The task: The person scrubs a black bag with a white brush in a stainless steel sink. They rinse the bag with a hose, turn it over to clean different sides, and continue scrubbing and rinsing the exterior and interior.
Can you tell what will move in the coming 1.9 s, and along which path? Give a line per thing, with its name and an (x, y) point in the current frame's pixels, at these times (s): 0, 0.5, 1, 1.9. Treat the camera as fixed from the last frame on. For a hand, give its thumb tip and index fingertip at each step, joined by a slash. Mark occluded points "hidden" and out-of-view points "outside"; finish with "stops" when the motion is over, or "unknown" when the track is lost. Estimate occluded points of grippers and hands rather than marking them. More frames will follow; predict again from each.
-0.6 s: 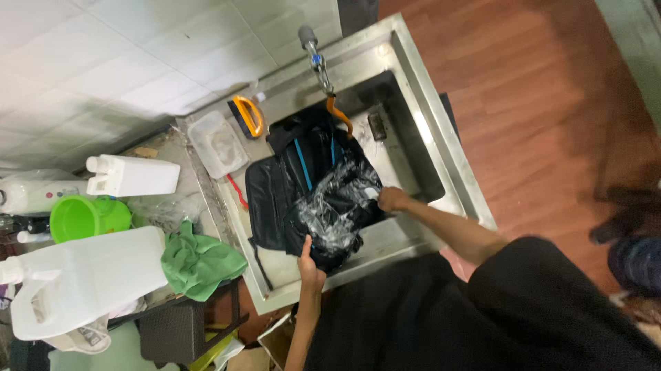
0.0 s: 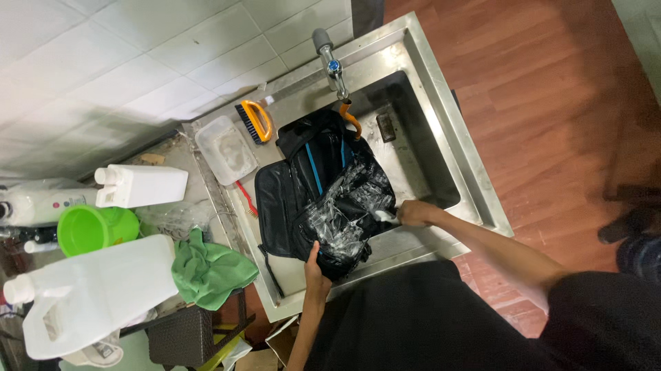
white scrub brush: (385, 216) (375, 199) (357, 206) (377, 203)
right hand: (398, 220)/(404, 224) (395, 218)/(396, 219) (372, 234)/(374, 229) (386, 212)/(389, 212)

